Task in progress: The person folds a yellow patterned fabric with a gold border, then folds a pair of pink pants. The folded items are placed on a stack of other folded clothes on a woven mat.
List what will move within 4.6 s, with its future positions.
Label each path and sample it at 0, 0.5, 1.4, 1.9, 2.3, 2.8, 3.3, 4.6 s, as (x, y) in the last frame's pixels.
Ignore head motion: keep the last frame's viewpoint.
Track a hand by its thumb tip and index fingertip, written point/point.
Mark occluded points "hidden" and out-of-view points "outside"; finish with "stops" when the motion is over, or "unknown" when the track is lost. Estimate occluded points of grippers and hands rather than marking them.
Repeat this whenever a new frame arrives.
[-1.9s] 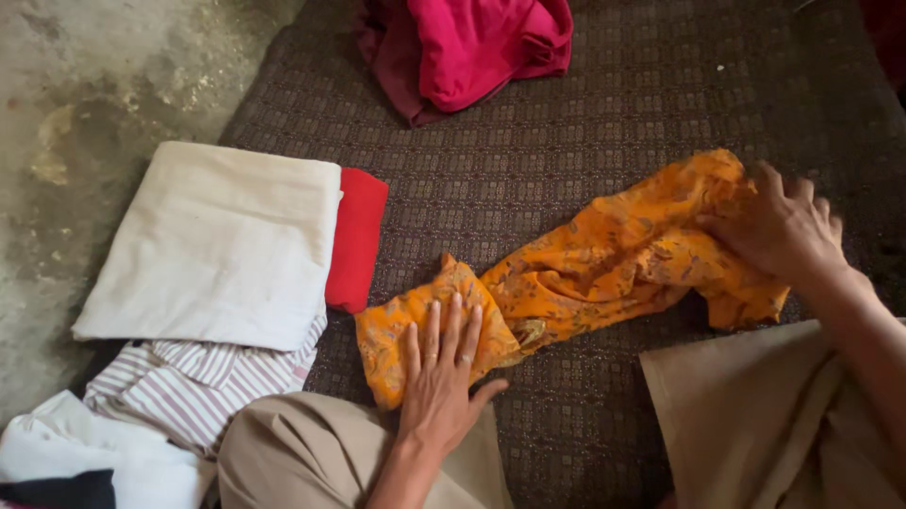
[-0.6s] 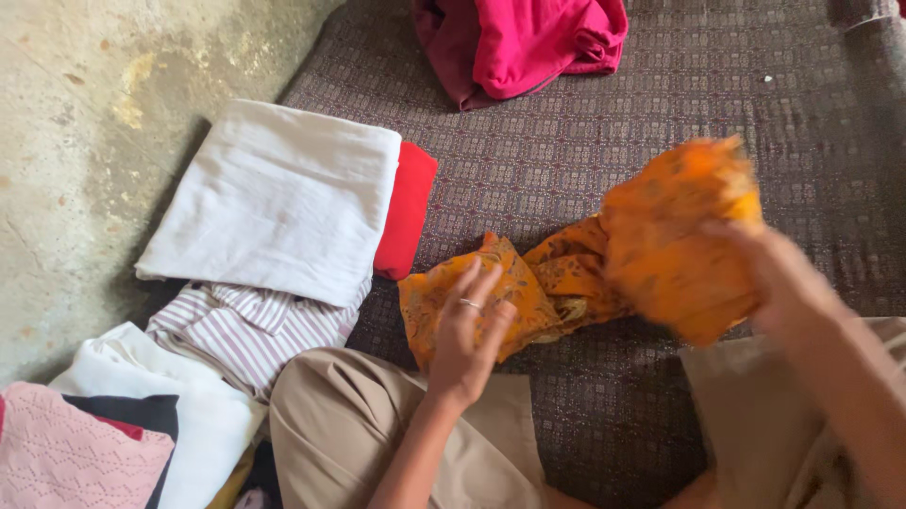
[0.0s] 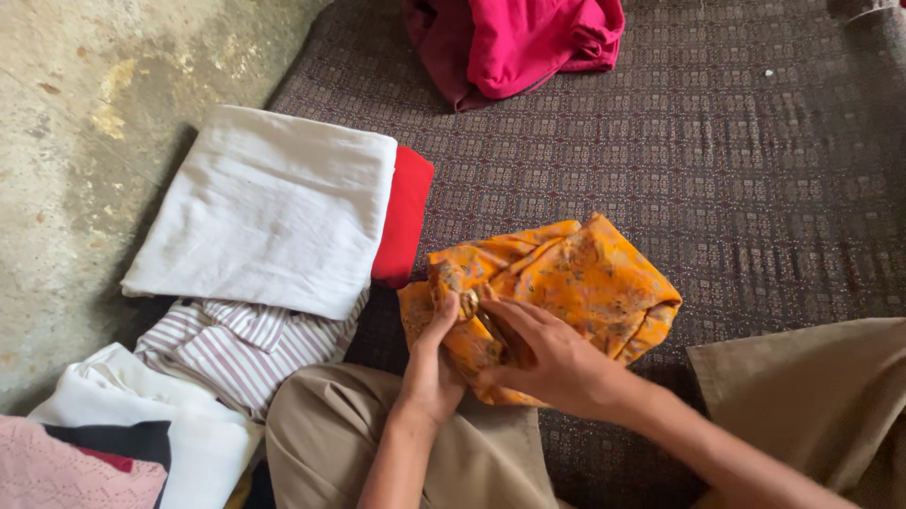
orange-yellow floral garment with gold border: (545, 297) (545, 293) (495, 321) (497, 298) (498, 286) (481, 303) (476, 320) (554, 371)
left hand: (446, 300)/(473, 286) (434, 295)/(485, 277) (444, 293)/(492, 286) (462, 299)/(484, 289) (428, 286)/(475, 274) (398, 288)/(417, 276) (433, 309)/(400, 293) (482, 336)/(484, 306)
right hand: (484, 382)/(491, 295) (512, 362)/(509, 330) (527, 298)/(559, 288) (444, 391)/(494, 302) (534, 305)/(545, 279) (434, 368)/(442, 304) (548, 287)/(570, 259) (616, 335)/(597, 330)

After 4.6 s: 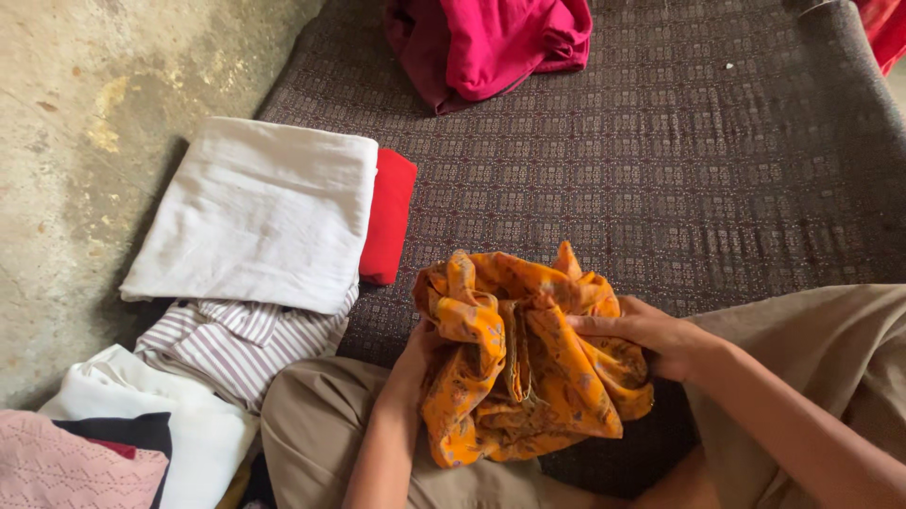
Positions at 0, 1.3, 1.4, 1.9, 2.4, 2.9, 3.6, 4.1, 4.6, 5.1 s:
orange-yellow floral garment with gold border: (527, 356) (537, 317) (534, 317) (523, 311) (542, 297) (579, 281) (602, 262) (612, 246) (627, 254) (557, 294)
left hand: (458, 326)/(461, 299) (425, 301)/(434, 292) (407, 294)/(413, 292) (636, 347)/(546, 283) (479, 338)/(445, 289) (367, 343)/(346, 299) (499, 329)/(489, 303) (580, 257)/(566, 237) (585, 218)/(579, 231) (546, 268)/(535, 249)
right hand: (580, 317)/(565, 316) (617, 253)/(607, 258) (614, 262)/(609, 271) (614, 265)/(608, 268) (625, 255)/(626, 255) (736, 203)/(719, 215) (767, 176)/(754, 171) (766, 167)/(753, 158) (718, 185)/(679, 191) (605, 238)/(570, 245)

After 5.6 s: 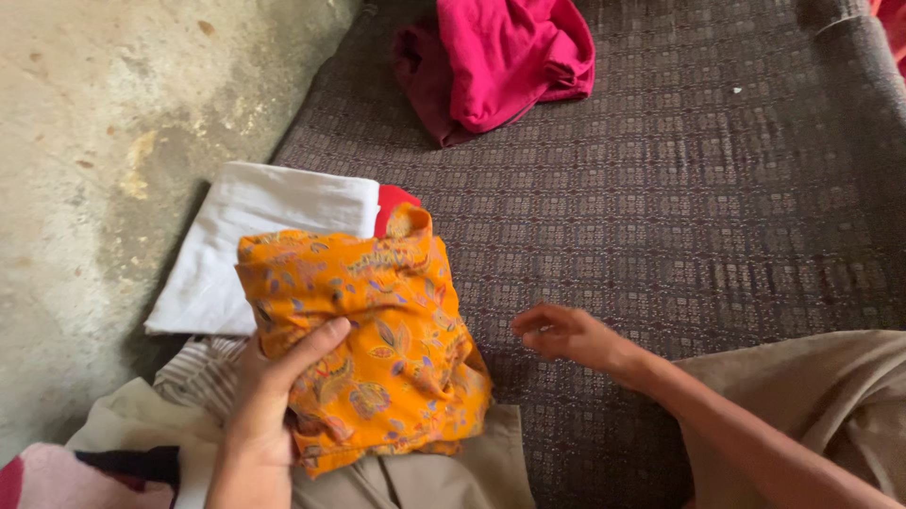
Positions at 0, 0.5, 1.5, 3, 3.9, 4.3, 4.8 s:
orange-yellow floral garment with gold border: (368, 339) (329, 333) (367, 348) (544, 300) (595, 331) (609, 321) (610, 303)
left hand: (337, 329)/(332, 293) (275, 323)/(284, 277) (273, 323)/(297, 296) (455, 294)/(465, 268) (481, 320)/(435, 283) (541, 357)/(521, 303) (538, 349)/(511, 296)
right hand: (524, 338)/(513, 321) (429, 335)/(423, 311) (609, 407)/(568, 394) (696, 248)/(697, 225) (716, 306)/(729, 284) (746, 250)/(698, 240) (792, 235)/(821, 234)

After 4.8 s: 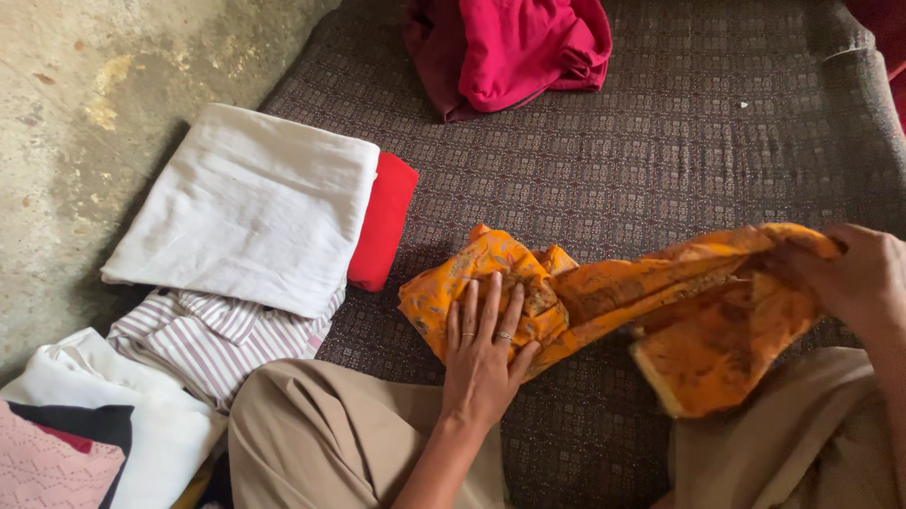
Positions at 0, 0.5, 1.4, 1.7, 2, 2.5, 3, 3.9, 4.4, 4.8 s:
orange-yellow floral garment with gold border: (609, 304) (636, 300) (457, 315) (479, 293) (469, 303) (481, 309) (466, 323) (461, 338) (472, 337) (471, 333)
left hand: (536, 342)/(517, 284) (534, 338)/(514, 281) (540, 358)/(519, 317) (538, 340)/(516, 313) (454, 297)/(451, 302) (400, 284)/(387, 273) (384, 272)/(416, 289) (374, 297)/(392, 301) (402, 314)/(408, 322) (384, 307)/(382, 297)
right hand: (792, 258)/(818, 261) (821, 246)/(807, 251) (396, 314)/(363, 283) (389, 324)/(377, 292) (572, 280)/(559, 260) (570, 293)/(571, 274) (561, 318)/(572, 281) (573, 302)/(572, 288) (594, 255)/(586, 256) (582, 263)/(577, 276)

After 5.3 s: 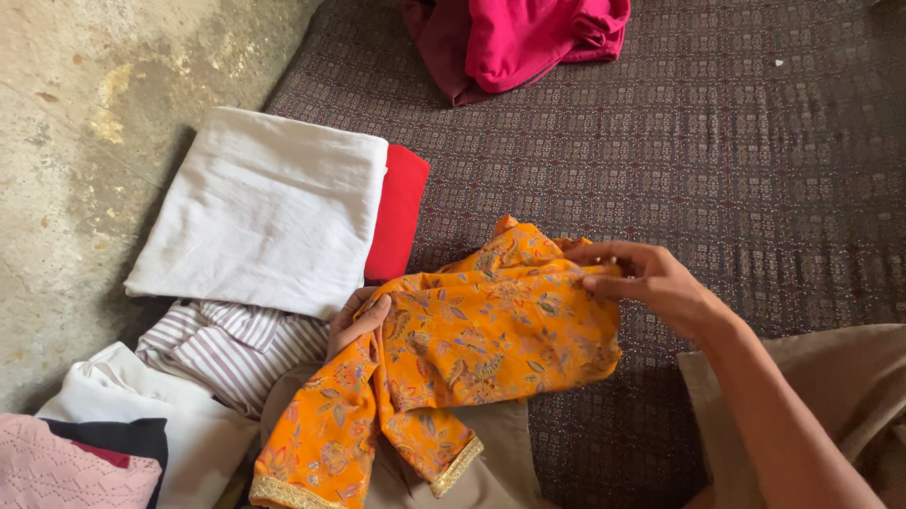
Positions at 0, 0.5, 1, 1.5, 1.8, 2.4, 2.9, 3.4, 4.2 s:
orange-yellow floral garment with gold border: (474, 332) (477, 321) (495, 322) (502, 322) (513, 323) (585, 290) (576, 287) (599, 280) (594, 283)
left hand: (381, 299)/(388, 297) (399, 292)/(403, 305) (406, 288)/(399, 300) (411, 298)/(397, 297) (423, 316)/(413, 299) (427, 311)/(435, 307) (415, 291)/(409, 281) (424, 308)/(416, 299) (414, 309)/(412, 312)
right hand: (583, 284)/(571, 257) (597, 238)/(598, 249) (580, 247)/(593, 249) (567, 289)/(580, 287) (569, 282)/(568, 283) (671, 246)/(666, 248) (659, 256)/(665, 201) (538, 301)/(530, 271) (552, 271)/(552, 258)

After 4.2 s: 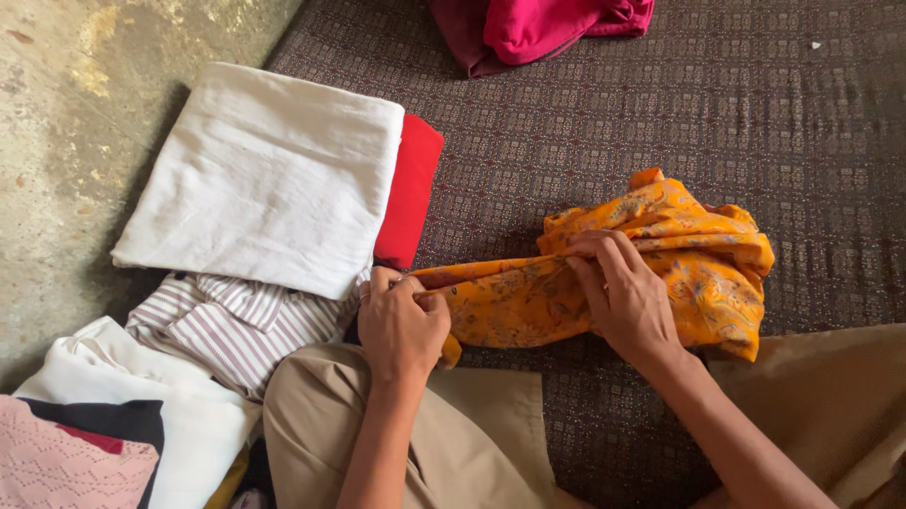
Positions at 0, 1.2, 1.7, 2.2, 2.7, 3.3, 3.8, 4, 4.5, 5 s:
orange-yellow floral garment with gold border: (623, 276) (605, 284) (605, 288) (603, 289) (606, 277) (606, 275) (607, 280) (611, 275) (609, 276) (598, 266)
left hand: (426, 295)/(423, 298) (443, 332)/(421, 325) (421, 317)/(403, 317) (399, 300)/(394, 287) (372, 283)/(358, 269) (575, 318)/(565, 282) (531, 249)/(524, 247) (531, 228)/(526, 230) (514, 217)/(516, 228) (520, 203)/(518, 199)
right hand: (579, 261)/(580, 248) (597, 239)/(598, 233) (595, 242)/(597, 235) (612, 251)/(630, 212) (594, 272)/(594, 236) (608, 292)/(592, 232) (715, 222)/(717, 193) (715, 216)/(709, 209) (726, 244)/(723, 221) (713, 205)/(718, 211)

